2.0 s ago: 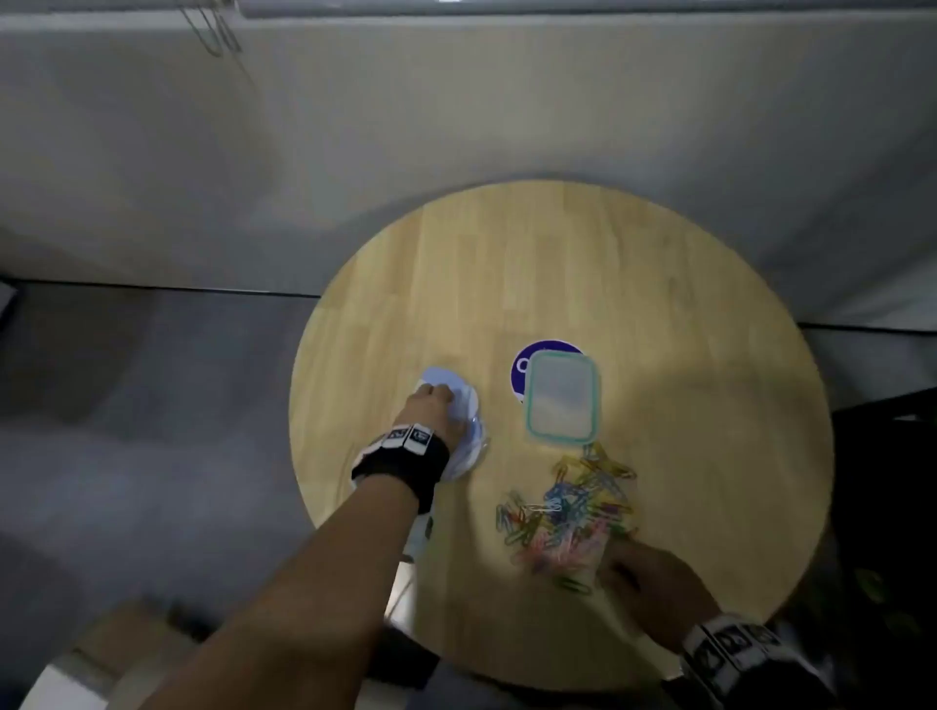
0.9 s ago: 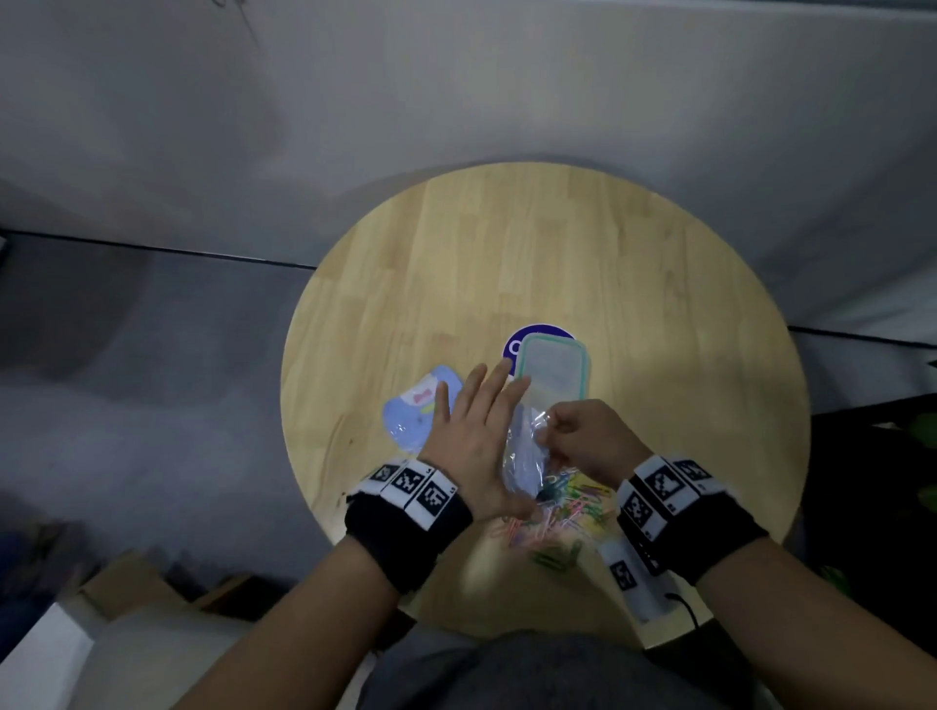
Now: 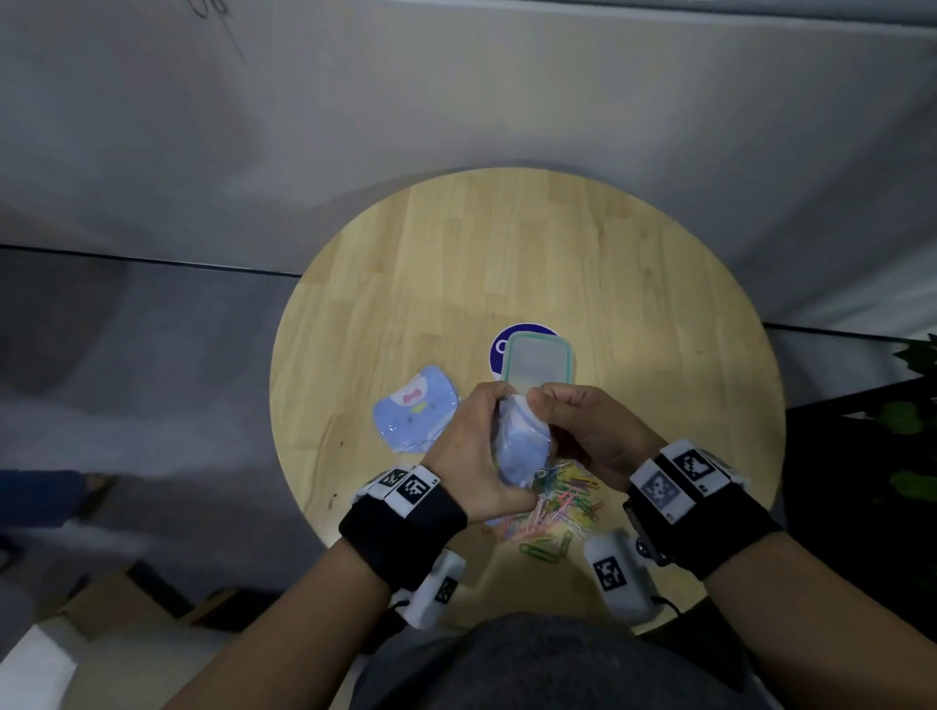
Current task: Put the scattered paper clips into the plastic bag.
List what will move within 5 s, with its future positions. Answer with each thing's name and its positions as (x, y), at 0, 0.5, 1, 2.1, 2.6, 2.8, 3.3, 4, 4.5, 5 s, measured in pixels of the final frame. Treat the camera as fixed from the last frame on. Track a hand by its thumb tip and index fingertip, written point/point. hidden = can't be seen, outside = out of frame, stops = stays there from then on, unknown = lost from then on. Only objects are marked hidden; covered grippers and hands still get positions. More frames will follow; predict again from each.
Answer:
light blue plastic zip bag: (520, 441) (513, 454) (528, 469) (487, 482) (511, 483) (539, 474) (516, 451) (503, 474) (518, 475) (543, 472)
bunch of colorful paper clips: (556, 511) (556, 511) (556, 511) (539, 488) (561, 489) (569, 496) (569, 496) (551, 478) (576, 487) (578, 493)
left hand: (532, 483)/(518, 398) (530, 499)/(511, 418) (556, 491)/(536, 417) (500, 517)/(477, 448) (524, 515)/(497, 452) (554, 504)/(528, 436) (541, 484)/(502, 414) (517, 511)/(490, 433) (526, 506)/(511, 429) (565, 498)/(531, 427)
right hand: (526, 394)/(521, 418) (543, 439)/(549, 423) (517, 468)/(498, 461) (556, 497)/(547, 455) (563, 468)/(561, 464) (548, 447)/(542, 443) (602, 415)/(595, 409) (567, 465)/(565, 455) (580, 478)/(574, 467) (539, 440)/(544, 446)

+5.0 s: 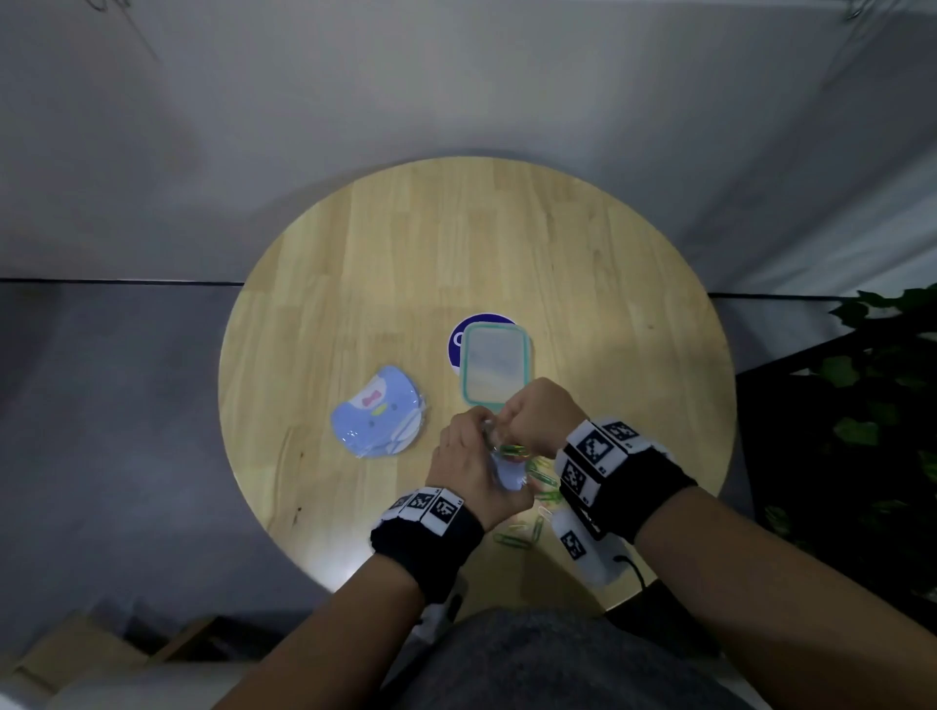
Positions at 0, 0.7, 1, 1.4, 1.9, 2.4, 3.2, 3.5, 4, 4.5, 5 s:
light blue plastic zip bag: (507, 461) (482, 436) (493, 455) (462, 450) (455, 480) (469, 469) (474, 446) (446, 478) (452, 480) (494, 460) (468, 449)
bunch of colorful paper clips: (530, 480) (515, 510) (515, 510) (515, 510) (506, 479) (512, 481) (512, 481) (501, 478) (495, 485) (521, 492) (521, 492)
left hand: (529, 484)/(491, 417) (512, 468)/(466, 409) (526, 499)/(484, 407) (478, 480)/(444, 411) (477, 516)/(440, 441) (486, 505)/(455, 425) (493, 483)/(452, 412) (470, 511)/(424, 443) (470, 515)/(432, 444) (509, 493)/(476, 420) (487, 485)/(447, 415)
right hand: (500, 429)/(505, 434) (485, 482)/(480, 470) (511, 472)/(479, 461) (539, 461)/(546, 429) (541, 487)/(536, 457) (552, 476)/(550, 472) (553, 412)/(544, 409) (516, 478)/(519, 414) (532, 469)/(523, 468) (510, 437)/(510, 429) (542, 505)/(562, 468)

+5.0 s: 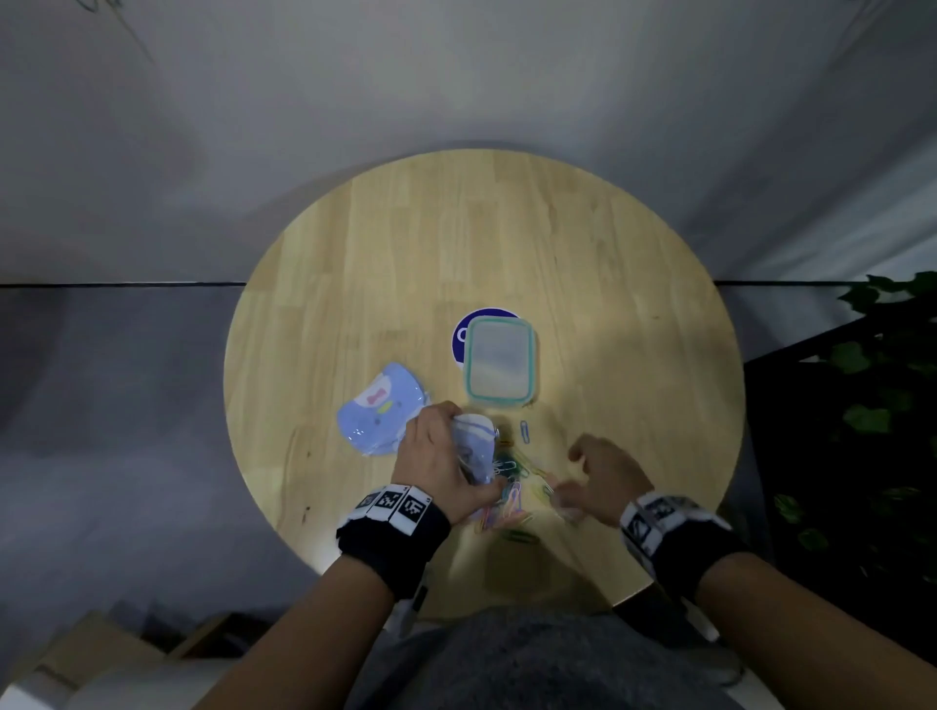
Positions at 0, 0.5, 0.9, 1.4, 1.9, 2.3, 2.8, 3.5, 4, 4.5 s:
light blue plastic zip bag: (474, 447) (463, 458) (467, 465) (496, 443) (491, 442) (465, 434) (474, 444) (429, 460) (439, 465) (439, 468)
bunch of colorful paper clips: (517, 490) (510, 478) (509, 479) (502, 413) (478, 496) (478, 496) (478, 496) (478, 496) (484, 461) (480, 462)
left hand: (494, 482)/(452, 412) (484, 493)/(443, 422) (484, 498)/(447, 427) (515, 476)/(473, 405) (517, 471)/(475, 401) (503, 459)/(446, 399) (498, 479)/(454, 408) (458, 489)/(407, 428) (462, 498)/(418, 434) (465, 499)/(420, 440)
right hand: (550, 500)/(570, 463) (541, 505)/(543, 467) (548, 503)/(543, 494) (495, 419)/(511, 416) (495, 435)/(491, 422) (572, 429)/(557, 420) (483, 454)/(460, 457) (528, 429)/(515, 409) (507, 477)/(494, 450) (483, 473)/(485, 445)

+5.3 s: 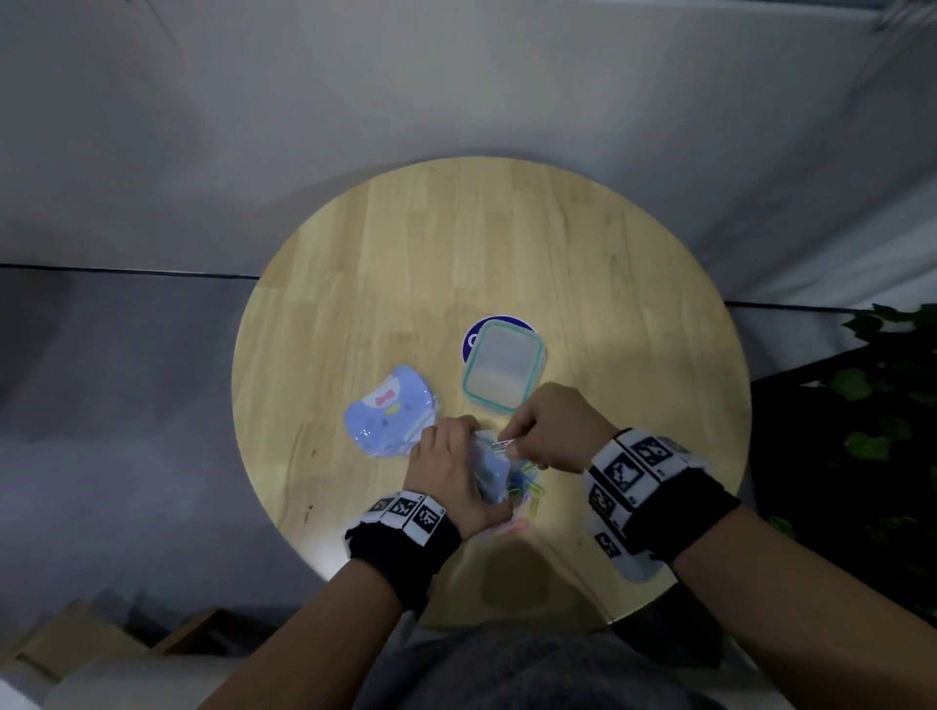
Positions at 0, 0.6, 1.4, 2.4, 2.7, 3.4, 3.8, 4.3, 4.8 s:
light blue plastic zip bag: (490, 466) (477, 434) (462, 468) (472, 463) (503, 438) (508, 442) (498, 434) (415, 475) (420, 485)
bunch of colorful paper clips: (515, 466) (501, 517) (497, 490) (524, 458) (510, 396) (523, 504) (523, 504) (496, 482) (485, 488)
left hand: (507, 501)/(475, 430) (502, 450)/(466, 401) (482, 503)/(442, 431) (489, 496)/(454, 427) (521, 463)/(482, 409) (527, 468)/(492, 404) (518, 455)/(480, 396) (438, 507)/(396, 443) (438, 515)/(396, 458)
right hand: (511, 450)/(503, 439) (494, 437)/(479, 445) (509, 509)/(500, 459) (523, 439)/(532, 450) (500, 412)/(509, 427) (504, 438)/(502, 433) (509, 414)/(497, 416) (525, 496)/(512, 438) (509, 483)/(502, 472)

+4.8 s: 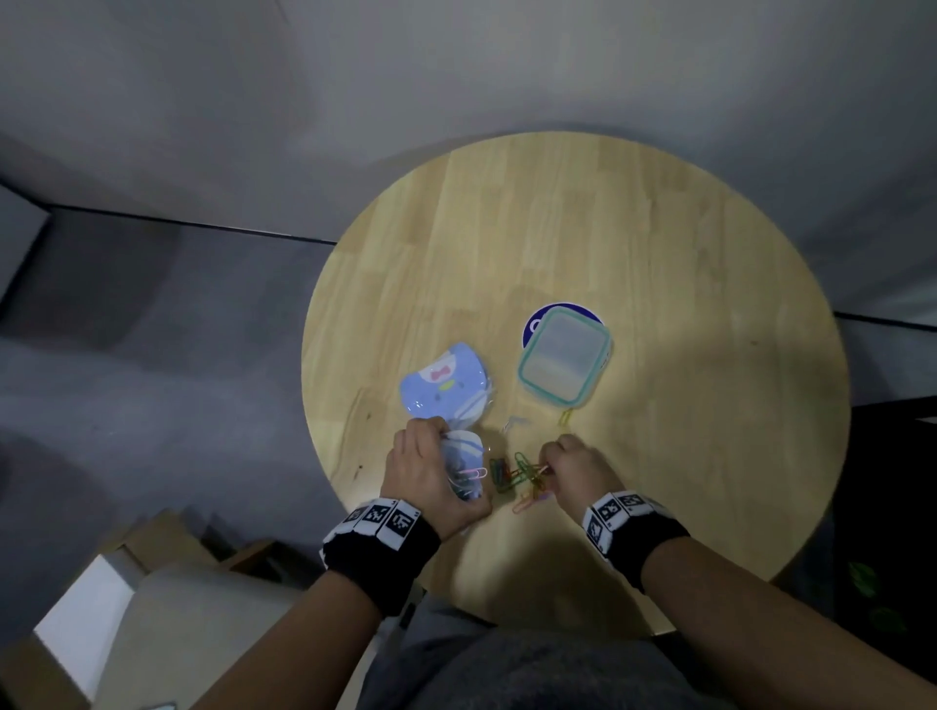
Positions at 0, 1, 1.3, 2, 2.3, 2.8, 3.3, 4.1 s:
light blue plastic zip bag: (464, 464) (556, 429) (555, 419) (552, 398) (558, 417) (556, 402) (553, 396) (552, 415)
bunch of colorful paper clips: (529, 477) (564, 389) (566, 372) (553, 500) stops
left hand: (478, 496)/(444, 434) (573, 456)/(538, 399) (580, 449)/(538, 386) (574, 410)/(538, 371) (580, 456)/(552, 387) (558, 427)/(556, 401) (566, 420)/(571, 403) (583, 464)/(581, 427)
right hand: (554, 476)/(548, 463) (560, 407)/(573, 412) (565, 382)/(572, 393) (544, 415)/(561, 441) (572, 412)/(576, 426) (572, 378)/(571, 387) (566, 384)/(549, 358) (573, 425)/(560, 423)

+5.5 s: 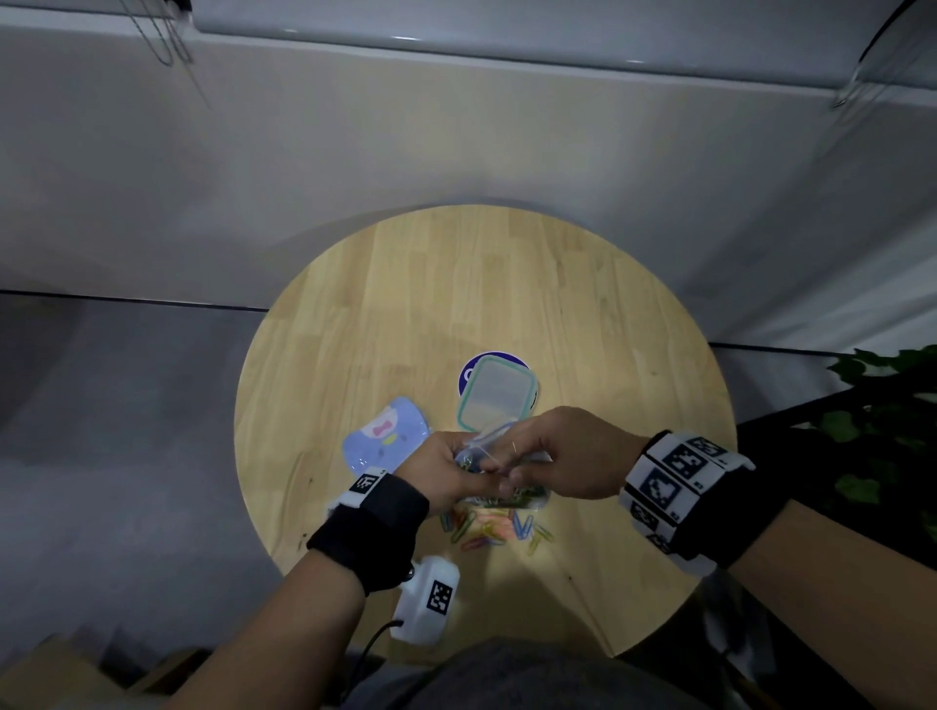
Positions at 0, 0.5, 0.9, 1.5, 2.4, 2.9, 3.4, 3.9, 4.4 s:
light blue plastic zip bag: (495, 460) (499, 459) (498, 460) (494, 445) (436, 478) (445, 499) (464, 496) (496, 470) (442, 456)
bunch of colorful paper clips: (495, 527) (495, 527) (495, 527) (495, 527) (495, 527) (512, 526) (523, 523) (510, 532) (510, 532)
left hand: (506, 490)/(507, 472) (508, 481)/(513, 460) (518, 493)/(506, 475) (515, 471)/(489, 399) (465, 508)/(419, 445) (467, 529)/(430, 463) (480, 530)/(456, 476) (519, 503)/(487, 436) (465, 486)/(423, 431)
right hand: (510, 480)/(489, 473) (520, 465)/(509, 432) (522, 477)/(487, 452) (506, 441)/(503, 448) (545, 541)/(504, 487) (546, 542)/(537, 530) (539, 512)/(541, 513) (506, 460)/(501, 468) (553, 445)/(546, 443)

